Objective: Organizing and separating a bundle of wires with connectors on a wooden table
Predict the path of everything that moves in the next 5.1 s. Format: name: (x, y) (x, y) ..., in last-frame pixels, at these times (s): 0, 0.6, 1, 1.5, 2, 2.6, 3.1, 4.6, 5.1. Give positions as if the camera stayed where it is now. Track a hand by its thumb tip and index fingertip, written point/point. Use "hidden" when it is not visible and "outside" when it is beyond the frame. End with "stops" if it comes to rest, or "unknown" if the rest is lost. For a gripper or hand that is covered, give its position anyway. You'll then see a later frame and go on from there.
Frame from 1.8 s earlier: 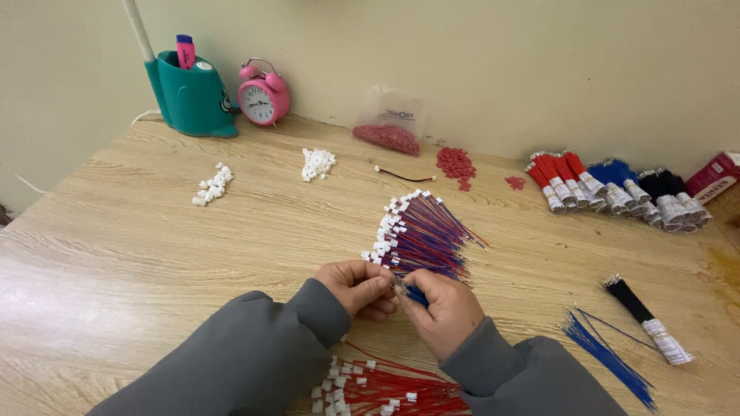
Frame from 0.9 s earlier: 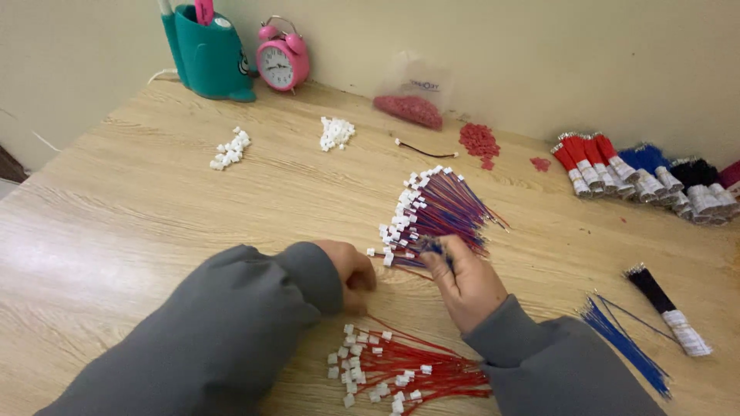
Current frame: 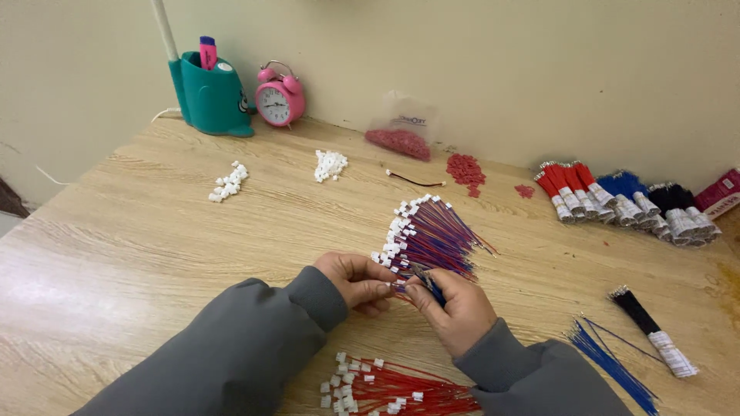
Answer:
bunch of blue wires: (432, 287) (434, 290) (433, 293) (430, 294) (448, 272) (411, 350) (442, 308) (433, 289) (436, 285)
red wire with white connector: hidden hidden hidden hidden hidden hidden (409, 335) (411, 303) (413, 305)
left hand: (387, 289)/(392, 281) (388, 287)/(392, 280) (387, 291)/(394, 282) (392, 290)/(396, 283) (387, 276)/(389, 269) (379, 267)/(383, 253) (390, 276)/(402, 285) (398, 288)/(402, 284) (400, 287)/(399, 288)
right hand: (410, 290)/(409, 285) (412, 288)/(416, 290) (411, 287)/(413, 292) (408, 290)/(417, 298) (435, 269)/(431, 270) (404, 362)/(421, 355) (436, 319)/(439, 307) (416, 294)/(412, 289) (413, 288)/(415, 290)

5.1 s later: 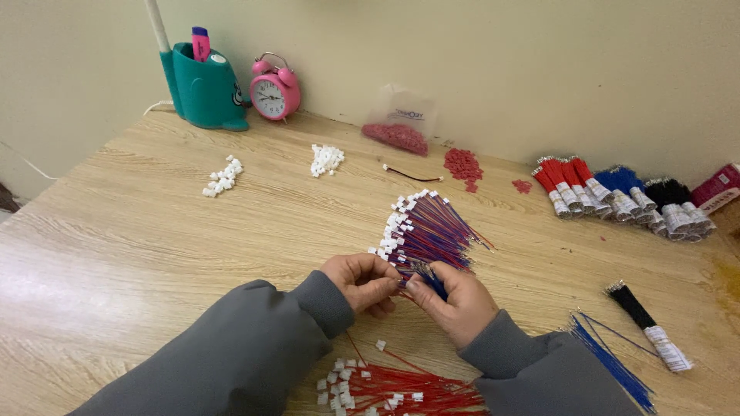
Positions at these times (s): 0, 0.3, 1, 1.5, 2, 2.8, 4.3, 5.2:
bunch of blue wires: (434, 281) (436, 281) (433, 275) (436, 282) (435, 283) (436, 281) (480, 250) (447, 265)
red wire with white connector: (410, 300) (411, 300) (424, 319) (421, 312) stops
red wire with white connector: (357, 349) (357, 349) (357, 349) (357, 349) (357, 349) (357, 349) (357, 349) (371, 335)
left hand: (397, 283)/(396, 283) (394, 280)/(398, 276) (390, 274)/(395, 279) (388, 267)/(391, 271) (391, 268)/(393, 276) (392, 270)/(393, 276) (383, 286)/(385, 261) (355, 306)/(356, 301)
right hand: (411, 284)/(413, 285) (411, 285)/(413, 284) (415, 273)/(417, 290) (411, 283)/(416, 290) (410, 285)/(417, 294) (410, 282)/(418, 293) (467, 246)/(458, 252) (430, 267)/(427, 266)

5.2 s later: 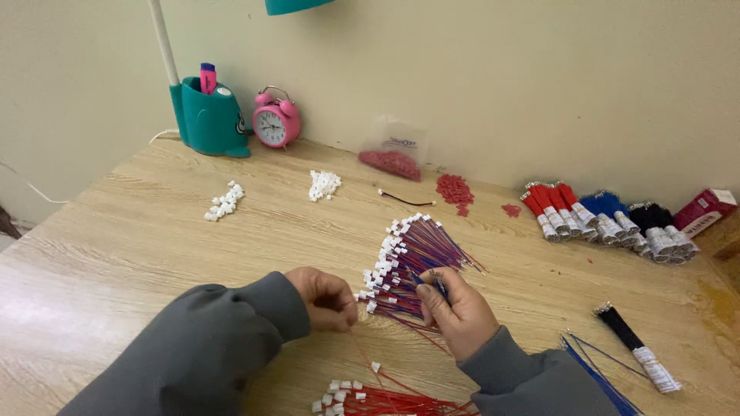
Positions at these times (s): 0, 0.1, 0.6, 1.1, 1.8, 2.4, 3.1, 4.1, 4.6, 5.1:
bunch of blue wires: (438, 285) (438, 289) (422, 303) (430, 297) (430, 299) (426, 305) (455, 277) (424, 304) (427, 301) (428, 295)
red wire with white connector: (365, 356) (386, 330) (405, 321) (408, 322) (406, 319) (406, 317) (412, 327) hidden hidden hidden
red wire with white connector: (407, 387) (407, 387) (407, 387) (407, 387) (407, 387) (407, 387) (407, 387) (410, 322) stops
left hand: (350, 327)/(351, 322) (368, 313)/(371, 308) (389, 302)/(389, 298) (384, 298)/(394, 292) (384, 298)/(387, 283) (389, 301)/(391, 289) (378, 361)/(387, 342) (386, 300)/(388, 298) (388, 297)/(389, 298) (387, 294)/(390, 292)
right hand: (422, 288)/(420, 287) (420, 287)/(421, 303) (406, 305)/(403, 304) (410, 301)/(412, 298) (409, 302)/(412, 304) (406, 304)/(411, 306) (436, 276)/(435, 274) (406, 306)/(410, 311) (407, 301)/(410, 305) (409, 293)/(411, 308)

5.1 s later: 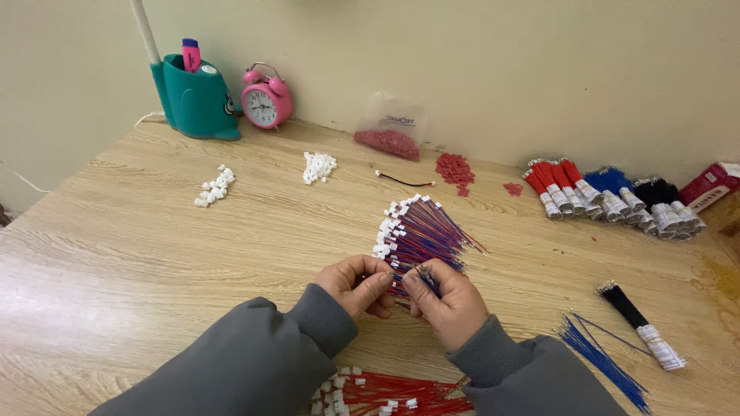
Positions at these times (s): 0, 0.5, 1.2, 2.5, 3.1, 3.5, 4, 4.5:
bunch of blue wires: (428, 280) (424, 288) (433, 284) (432, 284) (428, 286) (430, 280) (433, 283) (450, 264)
red wire with white connector: (407, 305) (403, 302) (404, 302) (406, 304) (403, 301) (405, 299) (407, 301) (423, 315)
left hand: (386, 279)/(388, 276) (389, 278)/(388, 279) (378, 276)/(386, 262) (381, 278)/(383, 264) (384, 281)/(391, 271) (387, 274)/(389, 266) (393, 290)/(394, 277) (410, 406)/(417, 392)
right hand: (408, 277)/(411, 293) (397, 290)/(404, 292) (407, 284)/(410, 286) (407, 283)/(413, 288) (406, 286)/(409, 291) (409, 272)/(406, 273) (413, 280)/(408, 284) (431, 258)/(430, 269)

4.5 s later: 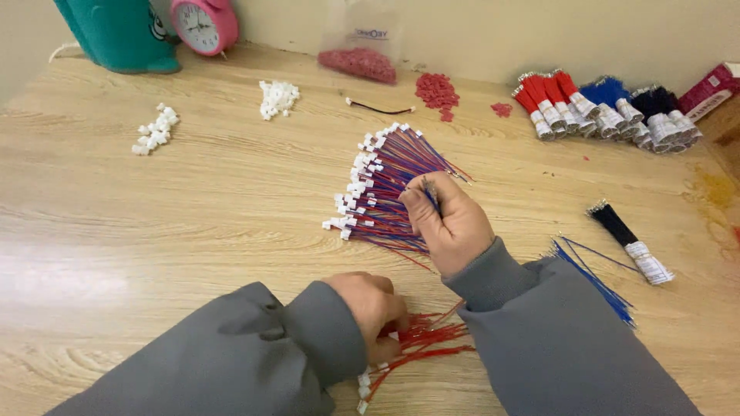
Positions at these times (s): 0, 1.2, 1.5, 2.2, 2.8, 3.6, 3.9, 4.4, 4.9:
bunch of blue wires: (431, 196) (414, 225) (418, 220) (415, 221) (408, 223) (395, 231) (396, 230) (395, 232) (408, 224)
red wire with white connector: (425, 320) (384, 245) (387, 243) (388, 243) (385, 242) (378, 244) stops
left hand: (395, 345)/(402, 330) (367, 226)/(366, 228) (357, 224)/(364, 214) (360, 228)/(364, 215) (360, 219)/(366, 211) (369, 220)/(373, 220) (371, 223)/(375, 220) (368, 219)/(371, 220) (355, 244)/(352, 214)
right hand: (409, 191)/(409, 204) (382, 228)/(383, 229) (387, 222)/(388, 226) (389, 221)/(396, 225) (384, 216)/(383, 216) (374, 233)/(380, 236) (376, 235)/(373, 225) (373, 235)/(372, 229) (385, 221)/(384, 220)

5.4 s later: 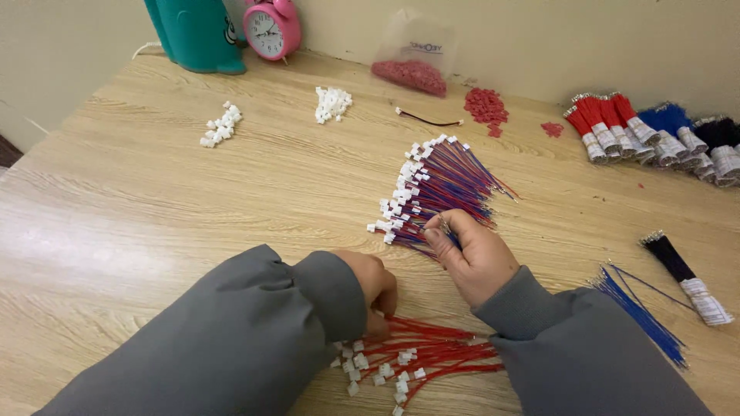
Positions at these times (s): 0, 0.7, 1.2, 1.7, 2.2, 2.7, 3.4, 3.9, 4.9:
bunch of blue wires: (451, 236) (453, 237) (451, 241) (451, 243) (451, 243) (451, 244) (447, 242) (467, 228) (427, 255)
red wire with white connector: (425, 327) (439, 308) (420, 253) (422, 252) (424, 251) (425, 253) (428, 253) (437, 268) hidden
left hand: (385, 329)/(383, 311) (391, 287)/(397, 275) (392, 235)/(396, 218) (393, 239)/(397, 219) (397, 241)/(398, 222) (395, 242)/(398, 224) (408, 236)/(402, 224) (381, 275)/(387, 251) (368, 298)/(379, 284)
right hand: (430, 232)/(427, 230) (428, 231)/(427, 232) (423, 241)/(424, 245) (423, 239)/(427, 248) (425, 239)/(426, 249) (426, 240)/(436, 254) (423, 236)/(423, 238) (442, 223)/(445, 213) (416, 254)/(420, 263)

